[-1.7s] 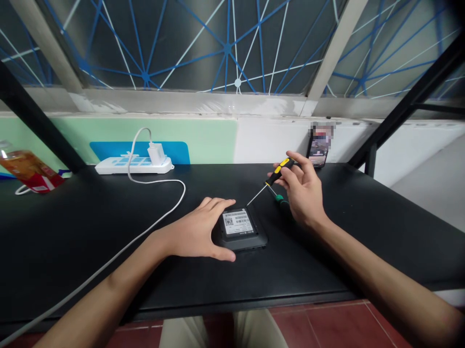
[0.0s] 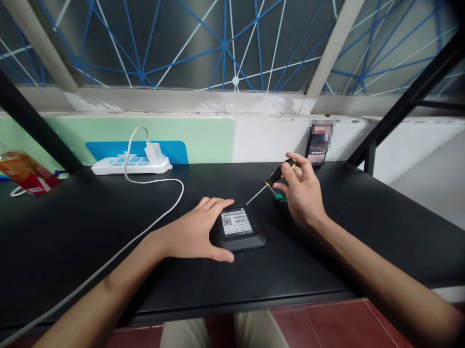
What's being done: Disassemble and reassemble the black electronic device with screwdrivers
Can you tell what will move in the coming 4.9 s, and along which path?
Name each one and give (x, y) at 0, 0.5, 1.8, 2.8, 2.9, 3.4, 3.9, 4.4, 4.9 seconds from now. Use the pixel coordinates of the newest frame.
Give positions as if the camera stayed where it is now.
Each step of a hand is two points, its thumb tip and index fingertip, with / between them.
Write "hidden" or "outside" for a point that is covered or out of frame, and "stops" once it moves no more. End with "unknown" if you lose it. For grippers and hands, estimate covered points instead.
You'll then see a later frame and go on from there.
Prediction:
yellow and black screwdriver: (272, 179) (273, 179) (278, 181) (274, 189) stops
left hand: (234, 261)/(237, 202) (234, 262)/(236, 202) (230, 256)/(233, 199) (227, 252)/(231, 198) stops
right hand: (281, 164)/(286, 154) (283, 163)/(286, 154) (276, 168)/(288, 150) (280, 172)/(282, 165) (279, 171)/(282, 164) stops

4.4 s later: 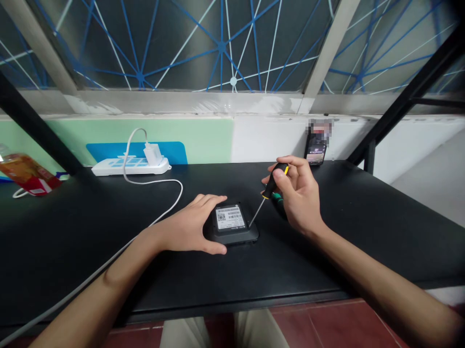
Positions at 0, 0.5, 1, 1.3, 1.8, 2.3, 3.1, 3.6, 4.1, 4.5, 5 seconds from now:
yellow and black screwdriver: (270, 188) (270, 188) (270, 188) (270, 187) (267, 186) (266, 186) (251, 192) stops
left hand: (225, 252)/(229, 198) (225, 252)/(229, 199) (225, 251)/(229, 198) (225, 252)/(229, 198) (225, 252)/(225, 197) (229, 251)/(231, 200) (237, 252)/(237, 203) stops
right hand: (274, 170)/(278, 162) (282, 168)/(277, 161) (283, 170)/(277, 161) (273, 170)/(276, 161) (275, 169)/(272, 156) (272, 172)/(280, 153) (260, 182)/(264, 165) (258, 183)/(261, 163) (259, 184)/(262, 164) (264, 182)/(263, 164) (265, 182)/(263, 163)

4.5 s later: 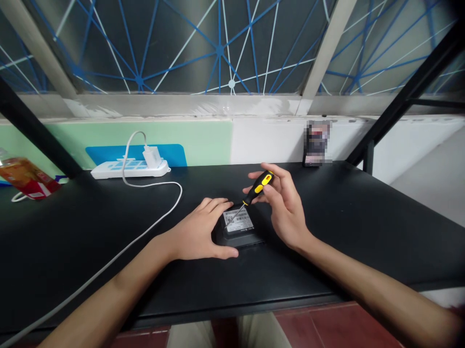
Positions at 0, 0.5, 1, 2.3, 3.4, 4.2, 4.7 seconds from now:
yellow and black screwdriver: (251, 195) (250, 194) (249, 196) (262, 197) (279, 217) stops
green and black screwdriver: (276, 199) (276, 199) (276, 199) (276, 199) (276, 199) (285, 201) (281, 162)
left hand: (237, 255)/(235, 205) (237, 254)/(235, 205) (237, 255)/(234, 205) (231, 256)/(236, 206) (228, 257)/(234, 206) (225, 254)/(230, 204) (224, 253)/(227, 203)
right hand: (263, 184)/(262, 166) (264, 184)/(261, 165) (256, 187)/(261, 166) (255, 189)/(252, 173) (263, 187)/(263, 182) (286, 209)/(286, 201) (293, 160)/(288, 164)

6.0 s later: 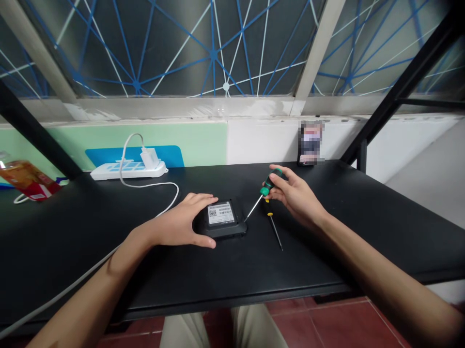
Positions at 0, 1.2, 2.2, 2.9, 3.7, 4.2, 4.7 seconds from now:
green and black screwdriver: (267, 189) (271, 187) (279, 202) (279, 186) (280, 193) (269, 188) (278, 200)
left hand: (215, 245)/(219, 199) (215, 245)/(220, 199) (215, 244)/(217, 196) (211, 250)/(215, 197) (208, 255)/(217, 200) (209, 258)/(219, 200) (211, 254)/(218, 198)
right hand: (268, 175)/(268, 167) (277, 181)/(278, 155) (291, 200)/(289, 188) (288, 181)/(287, 165) (288, 188)/(289, 171) (273, 188)/(272, 166) (286, 203)/(290, 191)

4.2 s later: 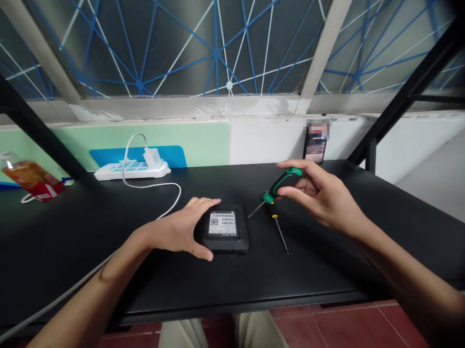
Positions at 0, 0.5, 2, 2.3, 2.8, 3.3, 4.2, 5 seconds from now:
green and black screwdriver: (275, 189) (283, 202) (290, 201) stops
left hand: (212, 261)/(222, 201) (214, 257)/(221, 199) (227, 252)/(225, 198) (224, 250)/(225, 196) (222, 253)/(223, 195) (221, 257)/(223, 198) (217, 253)/(222, 196) (218, 254)/(220, 195)
right hand: (279, 190)/(278, 167) (293, 205)/(296, 192) (228, 198)/(235, 200) (228, 194)/(239, 201) (221, 184)/(239, 198) (228, 179)/(237, 203) (232, 204)/(234, 198) (234, 188)/(232, 202)

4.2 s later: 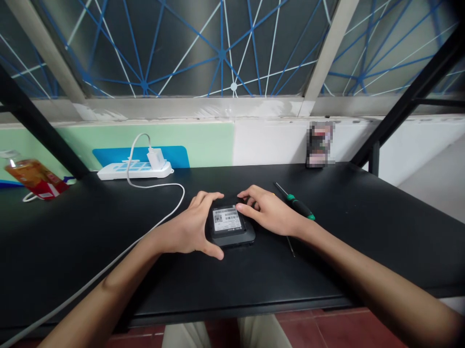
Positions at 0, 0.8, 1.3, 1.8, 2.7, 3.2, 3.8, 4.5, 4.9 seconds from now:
black device cover with white label: (229, 221) (230, 222) (230, 223) (228, 225) (228, 225) (226, 224) (226, 220) (235, 203) (243, 192)
device base with green circuit board: hidden hidden hidden hidden hidden hidden (232, 241) (232, 241) (230, 225)
left hand: (222, 255)/(227, 198) (223, 256)/(225, 196) (224, 258)/(228, 198) (221, 265)/(222, 204) (222, 261)/(223, 201) (221, 254)/(222, 200) (220, 249)/(220, 198) (225, 232)/(210, 175) (230, 266)/(237, 200)
right hand: (237, 205)/(238, 199) (239, 189)/(237, 203) (238, 200)/(238, 200) (234, 205)/(234, 199) (246, 255)/(232, 194) (244, 254)/(232, 191) (243, 250)/(232, 190) (248, 232)/(245, 175) (253, 215)/(255, 167)

